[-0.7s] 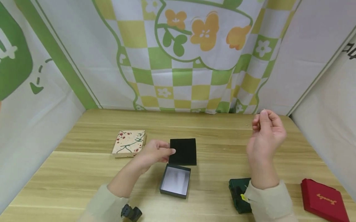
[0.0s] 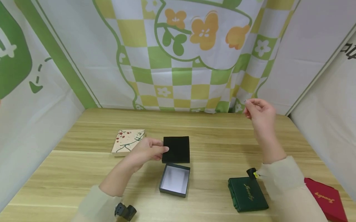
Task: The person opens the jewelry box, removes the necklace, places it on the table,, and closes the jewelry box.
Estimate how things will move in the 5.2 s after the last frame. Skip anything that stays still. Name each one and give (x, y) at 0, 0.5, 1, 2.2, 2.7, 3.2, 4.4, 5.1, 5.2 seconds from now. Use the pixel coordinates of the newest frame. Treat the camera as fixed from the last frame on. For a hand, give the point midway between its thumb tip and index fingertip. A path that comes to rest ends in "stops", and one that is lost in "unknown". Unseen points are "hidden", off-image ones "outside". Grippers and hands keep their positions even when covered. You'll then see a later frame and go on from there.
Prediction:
thin silver necklace: (243, 112) (237, 112) (224, 108) (237, 118) (237, 127) (240, 129) (245, 130) (243, 134) (243, 134)
black foam insert pad: (176, 150) (174, 152) (175, 153) (176, 157) (176, 157) (176, 158) (175, 160) (171, 162) (170, 163)
left hand: (163, 149) (161, 150) (163, 152) (161, 156) (160, 157) (160, 158) (158, 160) (155, 161) (155, 162)
right hand: (240, 102) (232, 96) (216, 90) (240, 104) (250, 113) (256, 121) (265, 126) (226, 122) (219, 125)

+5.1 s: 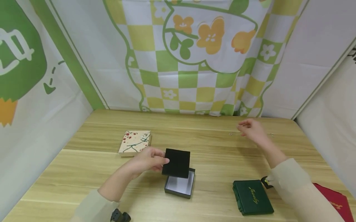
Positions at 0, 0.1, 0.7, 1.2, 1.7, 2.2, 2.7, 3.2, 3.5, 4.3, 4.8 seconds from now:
black foam insert pad: (176, 163) (176, 164) (175, 168) (176, 170) (176, 171) (178, 166) (179, 164) (179, 164) (180, 164) (184, 157) (184, 157)
dark green jewelry box base with white interior: (180, 185) (180, 185) (180, 185) (180, 185) (180, 188) (184, 173) (183, 170) (180, 170) (180, 169) (184, 163) (184, 162)
left hand: (161, 161) (161, 162) (162, 166) (163, 167) (164, 168) (165, 164) (169, 160) (169, 160) (170, 160) (171, 151) (169, 158)
right hand: (231, 125) (224, 127) (194, 159) (185, 175) (183, 180) (186, 169) (184, 166) (182, 165) (181, 165) (186, 160) (186, 159)

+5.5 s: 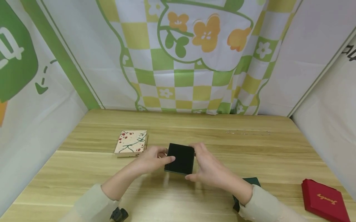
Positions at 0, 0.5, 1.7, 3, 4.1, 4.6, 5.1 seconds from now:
black foam insert pad: (180, 158) (178, 160) (189, 151) (186, 149) (186, 149) (188, 149) (189, 151)
dark green jewelry box base with white interior: (180, 162) (178, 163) (189, 155) (187, 154) (187, 154) (189, 154) (190, 155)
green jewelry box lid with gold lettering: (250, 185) (250, 185) (250, 185) (250, 185) (246, 191) (235, 166) (221, 154)
left hand: (168, 155) (164, 152) (174, 150) (172, 148) (171, 148) (173, 149) (174, 150)
right hand: (183, 159) (181, 160) (190, 151) (224, 173) (232, 191) (219, 167) (207, 154)

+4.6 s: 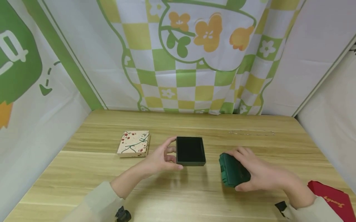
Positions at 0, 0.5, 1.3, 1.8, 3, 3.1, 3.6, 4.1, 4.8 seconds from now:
dark green jewelry box base with white interior: (191, 155) (192, 156) (183, 156) hidden hidden hidden hidden hidden hidden
green jewelry box lid with gold lettering: (236, 170) (222, 157) (196, 151) (194, 151) (193, 151) (193, 149) (194, 146) (196, 145) (199, 121)
left hand: (175, 149) (176, 150) (180, 151) (181, 151) (180, 151) (179, 149) (179, 145) (180, 139) (184, 122)
right hand: (221, 168) (209, 155) (186, 147) (183, 148) (182, 150) (185, 147) (196, 144) (197, 143) (202, 119)

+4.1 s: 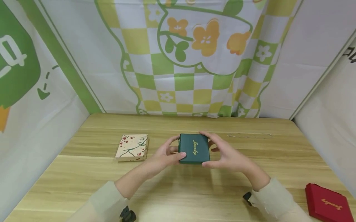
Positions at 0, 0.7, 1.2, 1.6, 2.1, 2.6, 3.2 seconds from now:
green jewelry box lid with gold lettering: (194, 148) (198, 124) (197, 122) (198, 124) (199, 125) stops
left hand: (178, 143) (182, 125) (183, 123) (184, 124) (187, 124) (184, 122) (204, 123)
right hand: (195, 146) (201, 122) (200, 120) (200, 122) (201, 123) (206, 122) (240, 124)

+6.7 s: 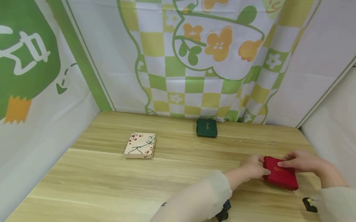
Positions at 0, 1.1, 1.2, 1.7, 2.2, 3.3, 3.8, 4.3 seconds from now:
red jewelry box with gold lettering: (280, 173) (230, 149) (227, 148) (211, 151) (209, 153) (212, 151) stops
left hand: (260, 167) (213, 145) (209, 144) (194, 146) (190, 149) (197, 151) stops
right hand: (272, 162) (226, 140) (222, 139) (209, 148) (205, 152) (207, 150) stops

